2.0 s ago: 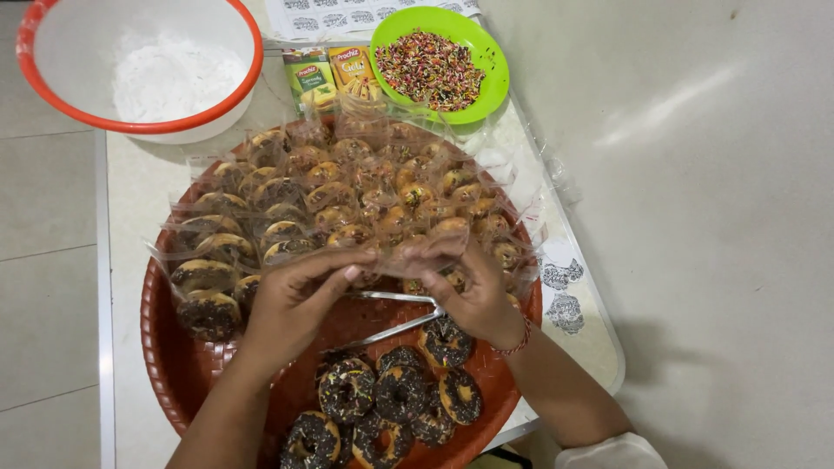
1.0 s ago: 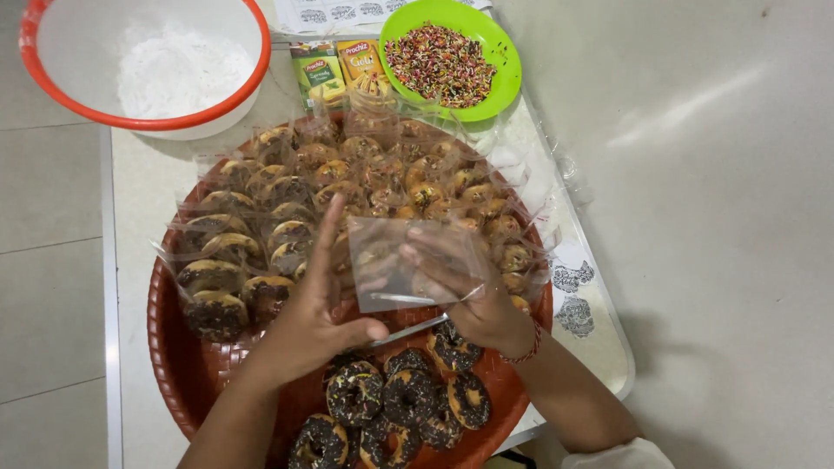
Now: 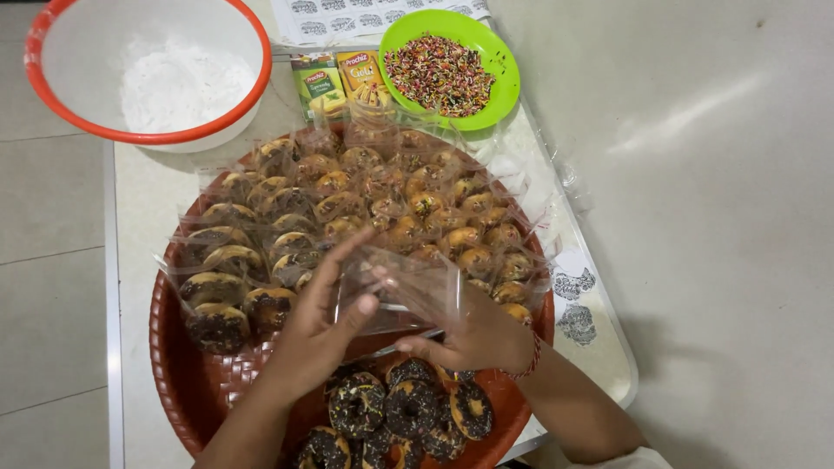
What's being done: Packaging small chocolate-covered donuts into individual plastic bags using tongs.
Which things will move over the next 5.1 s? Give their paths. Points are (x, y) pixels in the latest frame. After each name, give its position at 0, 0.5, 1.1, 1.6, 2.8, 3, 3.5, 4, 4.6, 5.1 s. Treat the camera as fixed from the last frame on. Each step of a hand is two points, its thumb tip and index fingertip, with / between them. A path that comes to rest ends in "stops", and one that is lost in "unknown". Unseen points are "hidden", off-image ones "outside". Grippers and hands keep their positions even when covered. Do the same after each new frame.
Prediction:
clear plastic bag: (397, 289) (401, 292) (311, 249) (292, 259) (273, 260) (271, 261) (271, 258) (270, 259) (266, 258) (255, 265)
metal tongs: (391, 331) (391, 331) (383, 323) (378, 303) (397, 328) (393, 340) (389, 329) (387, 339) (383, 329) (388, 322)
chocolate donut with colored sprinkles: (357, 404) (357, 404) (357, 404) (357, 404) (357, 404) (357, 404) (357, 404) (347, 375) (335, 350) (330, 346)
left hand: (374, 295)/(364, 232) (369, 293)/(380, 249) (264, 257)/(266, 227) (227, 266)/(253, 233) (207, 265)/(238, 237) (209, 265)/(239, 237) (208, 264)/(236, 238) (208, 265)/(237, 239) (207, 261)/(235, 238) (181, 276)/(223, 246)
right hand: (397, 347)/(389, 284) (404, 353)/(378, 301) (411, 345)/(404, 289) (412, 319)/(400, 269) (431, 300)/(399, 281) (424, 321)/(398, 301) (414, 303)/(412, 295) (410, 385)/(420, 302) (400, 366)/(401, 288) (407, 356)/(408, 285)

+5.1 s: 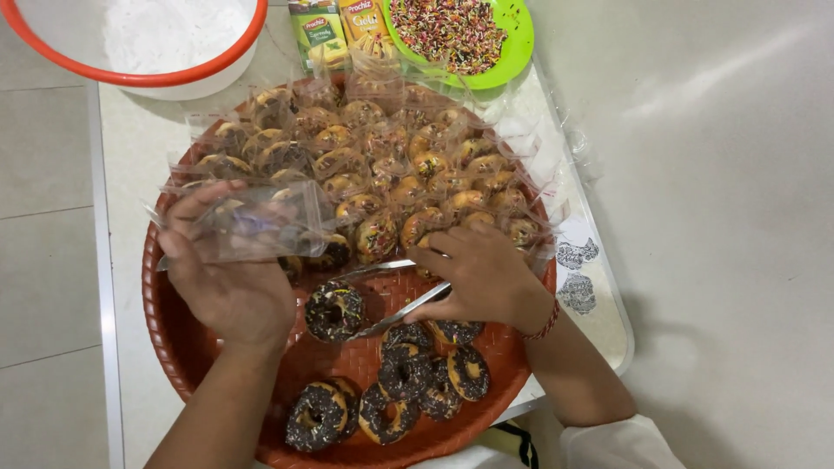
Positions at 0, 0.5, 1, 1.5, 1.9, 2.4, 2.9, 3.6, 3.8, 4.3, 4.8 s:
clear plastic bag: (254, 224) (245, 231) (288, 226) (310, 220) (310, 218) (310, 217) (320, 206) (313, 199) (312, 201) (308, 199) (305, 204)
metal tongs: (396, 289) (411, 238) (417, 236) (419, 239) (419, 234) (419, 235) (422, 232) (416, 231) (412, 231) (407, 235) (405, 233)
chocolate donut with colored sprinkles: (335, 311) (346, 229) (347, 219) (342, 227) (344, 220) (344, 221) (347, 212) (340, 212) (335, 211) (328, 211) (313, 208)
left hand: (173, 232)/(220, 202) (199, 233)/(198, 195) (257, 231)/(243, 177) (305, 224)/(218, 151) (294, 225)/(247, 155) (271, 207)/(217, 152) (321, 224)/(226, 163) (308, 216)/(228, 171) (320, 224)/(240, 172) (313, 220)/(229, 170) (293, 212)/(205, 173)
right hand: (411, 325)/(414, 253) (413, 276)/(447, 212) (414, 277)/(451, 211) (409, 282)/(447, 216) (413, 275)/(448, 209) (414, 277)/(449, 212) (412, 274)/(451, 211) (414, 273)/(443, 205) (414, 274)/(443, 207) stops

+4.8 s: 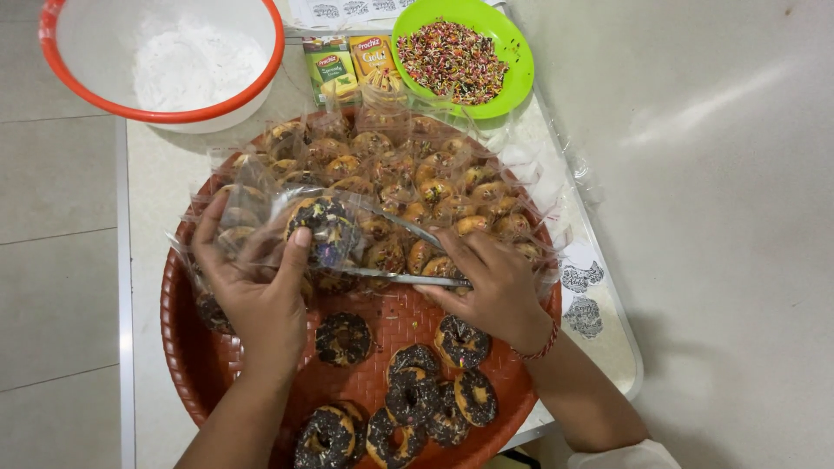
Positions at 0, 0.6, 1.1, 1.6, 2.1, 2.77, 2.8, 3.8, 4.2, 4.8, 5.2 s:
clear plastic bag: (313, 227) (313, 219) (309, 220) (312, 220) (317, 220) (325, 199) (325, 201) (319, 205) (331, 211) (296, 222) (289, 254)
chocolate donut with colored sprinkles: (321, 231) (320, 231) (311, 229) (311, 226) (310, 226) (318, 205) (317, 206) (310, 208) (310, 212) (272, 225) (281, 255)
left hand: (302, 234)/(222, 198) (316, 238)/(243, 196) (308, 235)/(238, 196) (314, 234)/(241, 195) (320, 237)/(248, 195) (295, 231)/(240, 198) (299, 233)/(242, 198) (312, 235)/(267, 191) (330, 242)/(284, 196) (309, 246)/(254, 216) (305, 290)/(236, 218)

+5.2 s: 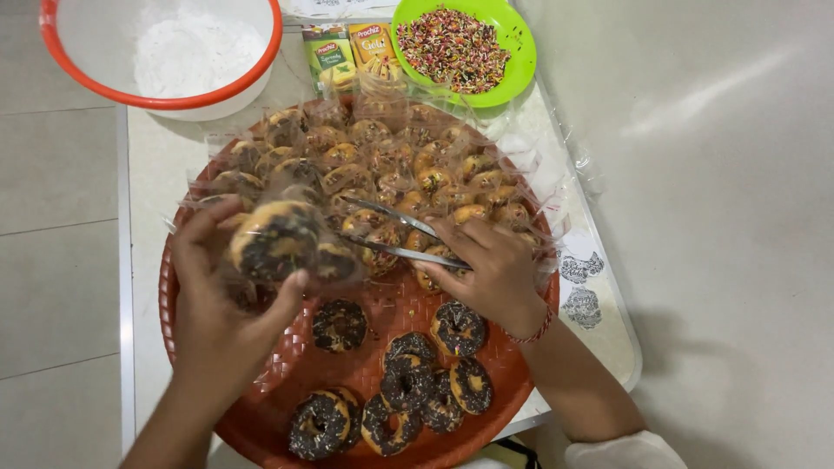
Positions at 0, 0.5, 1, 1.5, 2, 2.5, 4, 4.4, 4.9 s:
clear plastic bag: (284, 241) (214, 328) (212, 312) (241, 322) (239, 301) (253, 303) stops
metal tongs: (404, 237) (393, 242) (401, 244) (400, 246) (400, 248) (401, 304) (422, 314) stops
chocolate donut with colored sprinkles: (276, 242) (214, 331) (212, 312) (243, 324) (240, 304) (255, 306) stops
clear plastic bag: hidden hidden hidden hidden hidden hidden (556, 165) (489, 187) (390, 239)
left hand: (301, 278)/(230, 205) (192, 376)/(186, 282) (210, 345)/(210, 286) (212, 333)/(253, 293) (219, 324)/(234, 254) (327, 365)/(323, 312) (357, 361)/(341, 302) (419, 286)/(385, 208) (376, 252)/(369, 223)
right hand: (417, 268)/(437, 225) (414, 275)/(431, 222) (409, 280)/(429, 220) (409, 283)/(429, 224) (410, 285)/(420, 227) (413, 340)/(404, 275) (571, 144)/(569, 139) (497, 206)/(477, 221) (460, 249)/(429, 238)

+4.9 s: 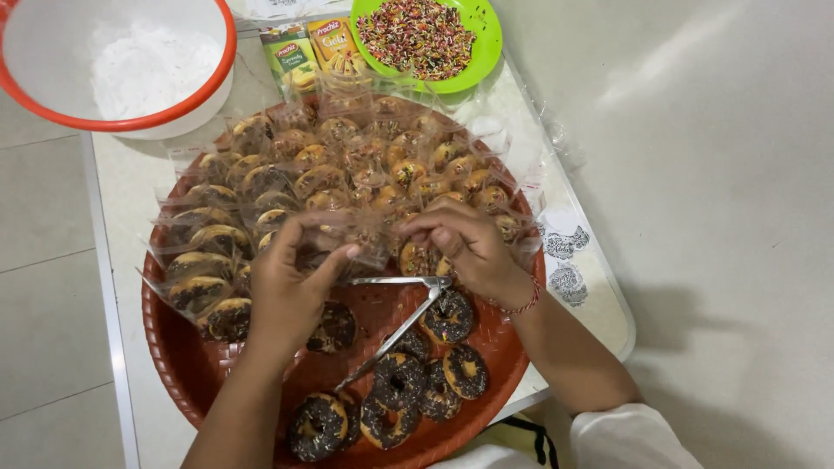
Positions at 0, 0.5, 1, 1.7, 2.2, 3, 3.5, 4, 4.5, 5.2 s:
metal tongs: (401, 306) (401, 306) (401, 306) (401, 306) (401, 306) (401, 306) (401, 306) (383, 307) (380, 310) (377, 301)
clear plastic bag: (365, 238) (387, 261) (390, 272) (392, 320) (417, 237) (392, 242) (397, 268) (221, 216) (86, 248) (99, 259)
left hand: (353, 253)/(342, 224) (369, 263)/(349, 261) (395, 284)/(391, 261) (386, 271)/(386, 285) (386, 292)/(381, 229) (354, 258)/(320, 198) (366, 262)/(351, 216) (126, 208)/(139, 185) (6, 255)/(30, 222) (24, 292)/(48, 241)
right hand: (434, 240)/(404, 233) (414, 279)/(415, 261) (408, 273)/(406, 267) (415, 309)/(389, 327) (415, 262)/(406, 247) (398, 311)/(372, 244) (402, 343)/(366, 274) (415, 314)/(376, 275) (416, 320)/(367, 272) (415, 308)/(385, 269)

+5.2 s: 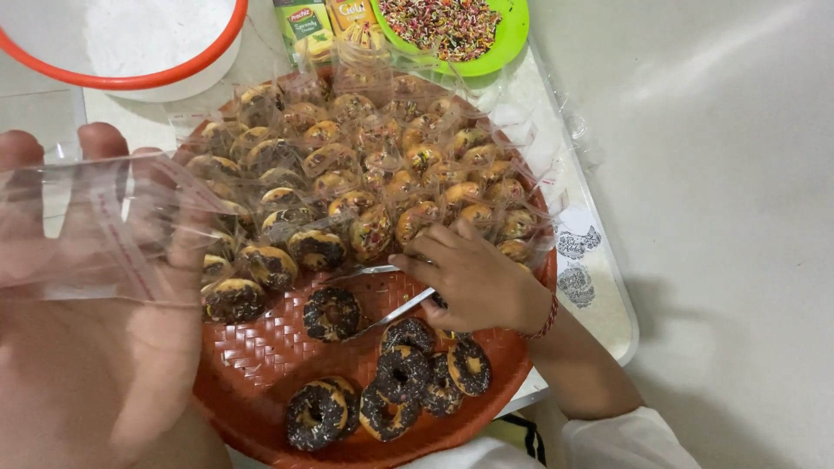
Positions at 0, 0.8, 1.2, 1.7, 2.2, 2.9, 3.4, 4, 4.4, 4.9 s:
metal tongs: (388, 290) (395, 294) (383, 286) (415, 215) stops
dark chocolate donut: (332, 314) (335, 313) (306, 303) (328, 185) stops
clear plastic bag: (104, 228) (108, 226) (101, 192) (231, 184) (244, 184) (263, 178) (267, 181) (273, 179) (282, 174) (283, 175)
left hand: (20, 261)/(48, 204) (27, 258)/(45, 207) (19, 265)/(43, 192) (165, 184)/(126, 155) (238, 179)/(163, 133) (266, 195)/(157, 116) (269, 207)/(161, 107) (279, 186)/(165, 118) (294, 184)/(170, 114) (304, 190)/(178, 112)
right hand: (425, 300)/(397, 258) (434, 302)/(412, 264) (426, 296)/(404, 252) (440, 249)/(447, 193) stops

